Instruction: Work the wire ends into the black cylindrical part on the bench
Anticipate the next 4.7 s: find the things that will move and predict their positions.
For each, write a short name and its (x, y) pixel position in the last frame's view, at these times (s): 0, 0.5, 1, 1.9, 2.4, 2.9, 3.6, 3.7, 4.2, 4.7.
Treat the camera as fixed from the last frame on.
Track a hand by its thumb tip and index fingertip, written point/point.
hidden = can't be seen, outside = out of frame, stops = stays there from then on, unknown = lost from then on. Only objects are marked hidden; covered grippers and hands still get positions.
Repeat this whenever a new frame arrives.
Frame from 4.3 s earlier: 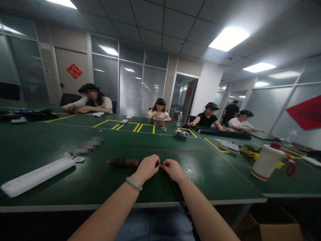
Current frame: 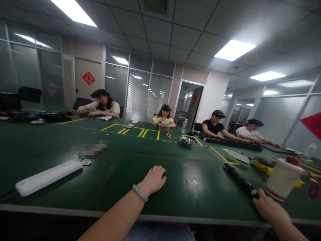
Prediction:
black cylindrical tool: (241, 181) (244, 185) (236, 183) (144, 168) (142, 168) stops
left hand: (167, 177)/(167, 171) (166, 177)/(167, 172) (166, 177)/(167, 171) (166, 187)/(165, 169) (164, 177)/(165, 167) (166, 174)/(168, 172) (163, 173)/(164, 170) stops
right hand: (257, 200)/(256, 199) (257, 205)/(256, 198) (242, 204)/(238, 194) (164, 180)/(163, 170) (170, 179)/(172, 174) (173, 178)/(174, 179) (170, 173)/(170, 174) stops

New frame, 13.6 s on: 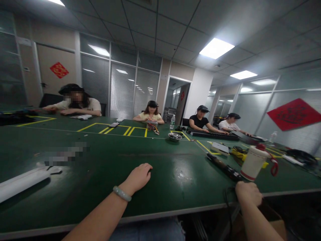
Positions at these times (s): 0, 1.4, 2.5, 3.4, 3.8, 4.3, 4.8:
black cylindrical tool: (225, 168) (223, 166) (204, 163) (118, 171) (126, 168) stops
black cable with wire ends: (227, 204) (227, 204) hidden hidden hidden (176, 195) (163, 195)
left hand: (150, 172)/(153, 169) (151, 173)/(153, 169) (148, 173)/(152, 170) (143, 162)/(146, 162) (149, 168)/(150, 161) (152, 174)/(152, 170) (152, 172)/(153, 170)
right hand: (240, 181)/(248, 183) (235, 178)/(240, 171) (203, 165)/(205, 168) (141, 177)/(141, 166) (151, 172)/(153, 158) (167, 191)/(169, 189) (153, 174)/(155, 177)

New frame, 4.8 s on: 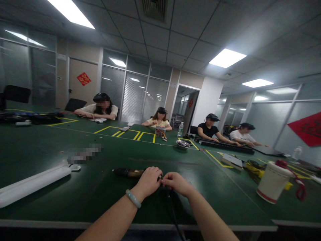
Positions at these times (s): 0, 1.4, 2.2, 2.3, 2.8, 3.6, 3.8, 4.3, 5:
black cable with wire ends: (171, 206) (172, 213) (170, 212) (170, 213) (175, 212) (179, 216) (179, 219) (181, 219) (180, 215)
left hand: (161, 179)/(162, 178) (163, 174)/(162, 175) (160, 180)/(161, 174) (160, 180)/(160, 173) (161, 177)/(161, 169) (165, 182)/(164, 180) stops
right hand: (162, 182)/(164, 185) (169, 182)/(169, 182) (168, 183)/(168, 182) (168, 182)/(168, 181) (169, 179)/(170, 180) (171, 182)/(172, 182) (172, 183)/(172, 183) (172, 184)/(172, 184) (171, 184)/(170, 184)

